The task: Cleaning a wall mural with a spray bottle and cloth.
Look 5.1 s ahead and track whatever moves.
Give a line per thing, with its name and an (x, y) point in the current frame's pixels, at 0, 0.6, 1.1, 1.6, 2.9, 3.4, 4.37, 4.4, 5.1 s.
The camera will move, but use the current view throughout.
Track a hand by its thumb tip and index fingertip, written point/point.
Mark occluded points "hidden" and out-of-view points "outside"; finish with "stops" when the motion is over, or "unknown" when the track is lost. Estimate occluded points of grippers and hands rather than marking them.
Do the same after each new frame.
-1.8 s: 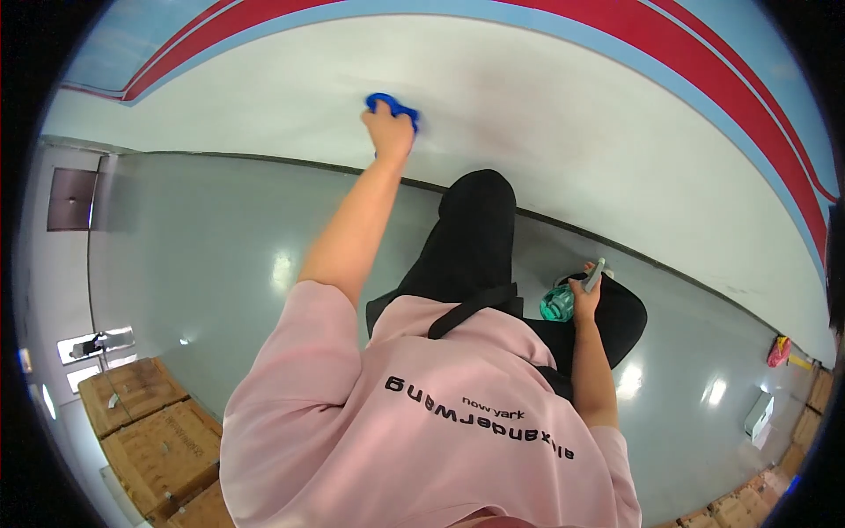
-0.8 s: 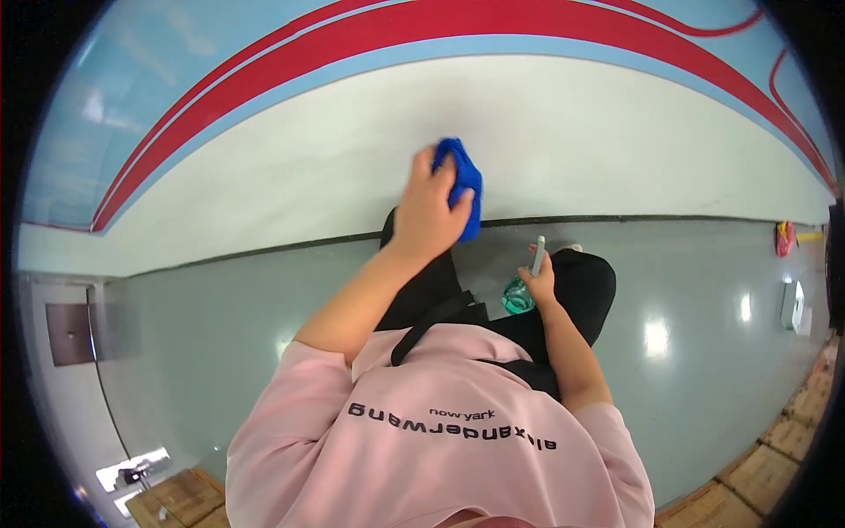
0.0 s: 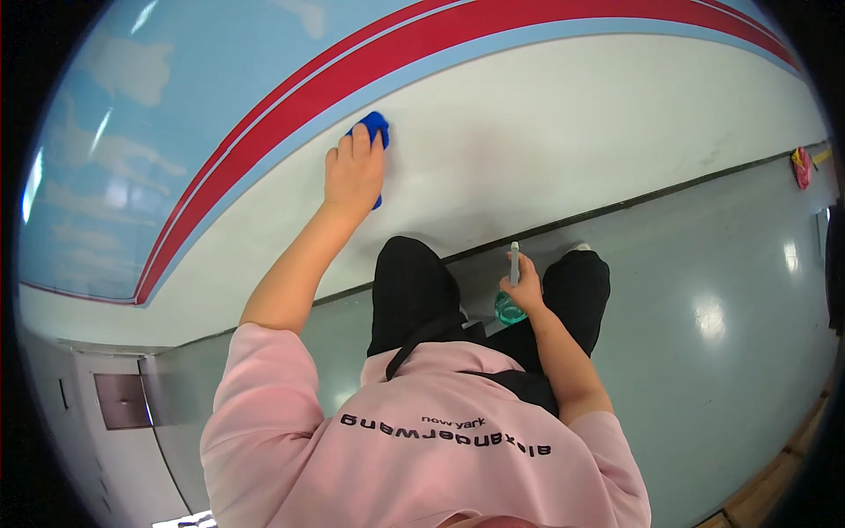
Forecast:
blue cleaning cloth: (371, 140) (372, 144) (381, 128) (384, 124) (409, 155) (433, 154) (623, 54) (624, 63) (498, 179)
green spray bottle with gray trigger: (511, 296) (511, 297) (512, 296) (514, 295) (517, 297) (508, 299) (491, 303) stops
left hand: (368, 148)/(370, 135) (378, 159)/(381, 148) (374, 144)/(375, 135) (374, 138)/(383, 122) (424, 164)/(426, 149) (450, 163)/(452, 146) (646, 74)/(647, 65) (647, 81)/(648, 72) (526, 199)/(520, 197)
right hand: (500, 280)/(509, 252) (498, 281)/(509, 252) (500, 281)/(509, 253) (504, 279)/(512, 250) (508, 281)/(516, 254) (495, 283)/(505, 253) (479, 287)/(488, 256) stops

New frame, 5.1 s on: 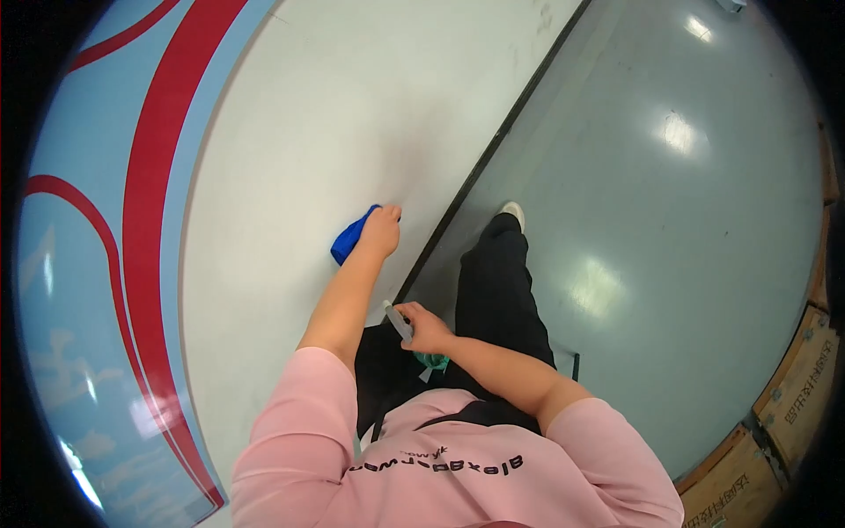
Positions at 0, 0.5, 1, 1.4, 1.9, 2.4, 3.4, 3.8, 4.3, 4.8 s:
blue cleaning cloth: (355, 234) (338, 177) (358, 214) (355, 214) (344, 211) (349, 211) (317, 219) (278, 275) (279, 258) (262, 234)
green spray bottle with gray trigger: (421, 347) (424, 344) (426, 343) (426, 342) (432, 339) (437, 331) (441, 326) (441, 324) (443, 322) (445, 314)
left hand: (390, 229)/(385, 230) (337, 184)/(334, 170) (346, 194)/(346, 186) (346, 193)/(344, 189) (345, 230)/(343, 218) (356, 227)/(354, 213) (330, 227)/(324, 220) (285, 285)/(275, 268) (282, 268)/(274, 256) (279, 243)/(271, 238)
right hand: (400, 344)/(392, 309) (402, 340)/(393, 308) (406, 343)/(395, 311) (407, 339)/(397, 308) (412, 336)/(403, 302) (414, 327)/(407, 297) (422, 320)/(411, 294) (422, 319)/(411, 293) (426, 318)/(414, 291) (427, 310)/(415, 285)

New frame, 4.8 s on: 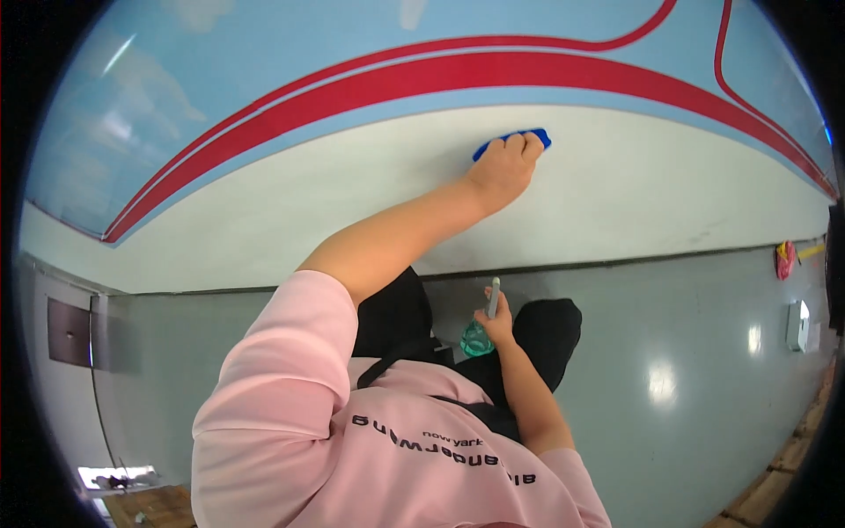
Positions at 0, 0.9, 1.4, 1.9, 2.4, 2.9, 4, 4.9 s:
blue cleaning cloth: (514, 143) (440, 281) (457, 309) (406, 315) (492, 295) (555, 77) outside (262, 103)
green spray bottle with gray trigger: (481, 329) (439, 352) (400, 347) (389, 342) (359, 298) (320, 286) (312, 342) (271, 314)
left hand: (515, 162)/(515, 152) (437, 305)/(426, 270) (414, 372)/(444, 315) (396, 353)/(411, 306) (366, 280)/(369, 268) (319, 265)/(314, 263) (304, 333)/(295, 323) (249, 300)/(249, 255)
right hand: (473, 312)/(483, 288) (430, 350)/(430, 301) (386, 341)/(390, 297) (383, 345)/(383, 274) (501, 268)/(519, 263) (565, 94)/(600, 70) outside (265, 139)/(243, 131)

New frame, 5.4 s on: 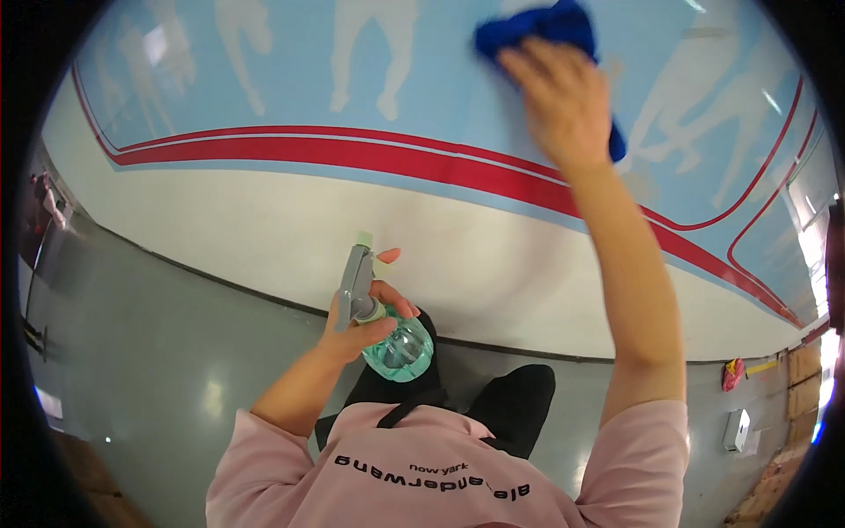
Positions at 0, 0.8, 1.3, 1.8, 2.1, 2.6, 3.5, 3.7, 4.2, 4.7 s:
blue cleaning cloth: (548, 53) (601, 248) (539, 203) (489, 90) (528, 173) (583, 196) (378, 167) (573, 181) (555, 211) (561, 194)
green spray bottle with gray trigger: (387, 331) (510, 224) (479, 296) (377, 358) (375, 368) (384, 358) (373, 371) (365, 368) (383, 372) (381, 370)
left hand: (390, 320)/(385, 251) (546, 194)/(542, 160) (494, 288)/(500, 216) (379, 351)/(370, 291) (381, 365)/(377, 304) (391, 359)/(389, 297) (372, 367)/(357, 304) (365, 361)/(351, 305) (376, 366)/(369, 305) (381, 364)/(373, 303)
right hand: (529, 82)/(506, 57) (585, 266)/(572, 251) (519, 237)/(500, 221) (490, 130)/(469, 109) (541, 204)/(521, 195) (577, 202)/(566, 184) (388, 196)/(373, 185) (559, 191)/(555, 173) (533, 221)/(536, 192) (541, 201)/(546, 172)

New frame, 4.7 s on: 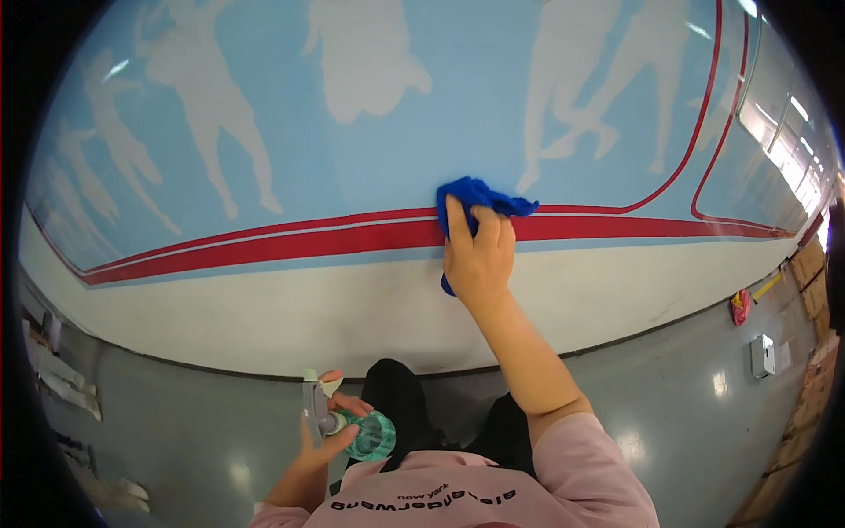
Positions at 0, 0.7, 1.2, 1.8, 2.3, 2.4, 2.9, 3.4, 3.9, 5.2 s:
blue cleaning cloth: (475, 214) (479, 204) (393, 286) (310, 366) (251, 343) (236, 346) (264, 324) (301, 330) (306, 352) (305, 350)
green spray bottle with gray trigger: (354, 430) (353, 428) (359, 396) (336, 387) (271, 362) (253, 365) (288, 344) (325, 349) (326, 380) (325, 381)
black phone: hidden hidden (81, 419) (81, 419) (107, 459) (113, 455) (159, 445) (218, 435) hidden hidden
left hand: (351, 425)/(330, 371) (356, 428)/(330, 373) (373, 402)/(336, 359) (220, 437)/(219, 435) (116, 458)/(126, 486) (111, 450)/(120, 480) (222, 467)/(216, 464) (254, 455)/(253, 453) (243, 466)/(243, 456) (257, 421)/(257, 400)
right hand: (458, 228)/(451, 198) (462, 219)/(458, 186) (370, 446)/(346, 376) (334, 430)/(322, 366) (268, 405)/(263, 344) (248, 403)/(249, 347) (284, 391)/(279, 324) (311, 389)/(322, 329) (309, 416)/(325, 354) (304, 413)/(323, 355)

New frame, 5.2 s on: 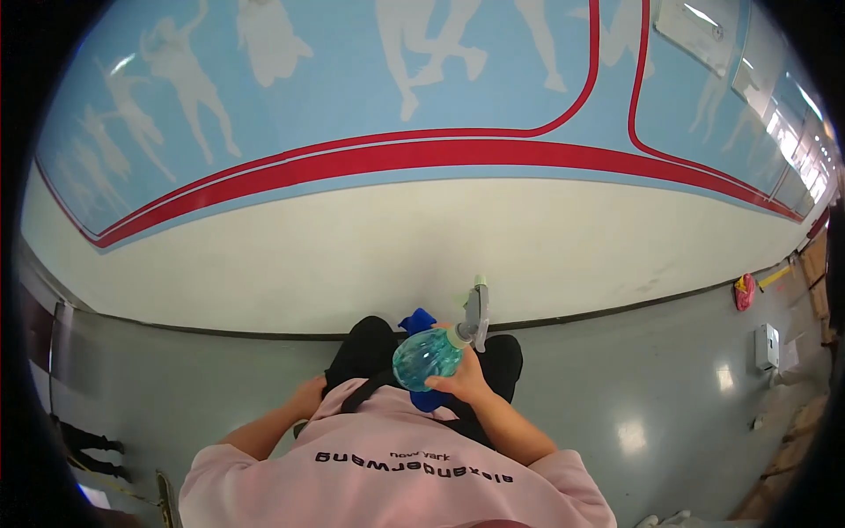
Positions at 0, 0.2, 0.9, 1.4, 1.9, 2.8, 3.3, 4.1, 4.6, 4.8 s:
blue cleaning cloth: (419, 325) (419, 328) (425, 328) (430, 327) (429, 328) (426, 328) (427, 324) (387, 297) (409, 304) (483, 60)
green spray bottle with gray trigger: (440, 351) (439, 355) (442, 355) (446, 355) (445, 355) (441, 354) (448, 351) (392, 348) (330, 360) (307, 331)
left hand: (332, 399)/(328, 379) (335, 405)/(333, 388) (341, 400)/(343, 387) (353, 405)/(353, 387) (347, 407)/(347, 400) (354, 391)/(357, 387) (342, 405)/(340, 388) (400, 393)/(372, 315) (344, 390)/(332, 331) (316, 360)/(310, 297)
right hand: (422, 383)/(433, 328) (421, 385)/(433, 330) (426, 388)/(439, 331) (430, 387)/(442, 332) (429, 386)/(440, 332) (425, 387)/(434, 333) (431, 387)/(442, 326) (388, 375)/(391, 310) (406, 297)/(412, 269) (477, 66)/(494, 33)

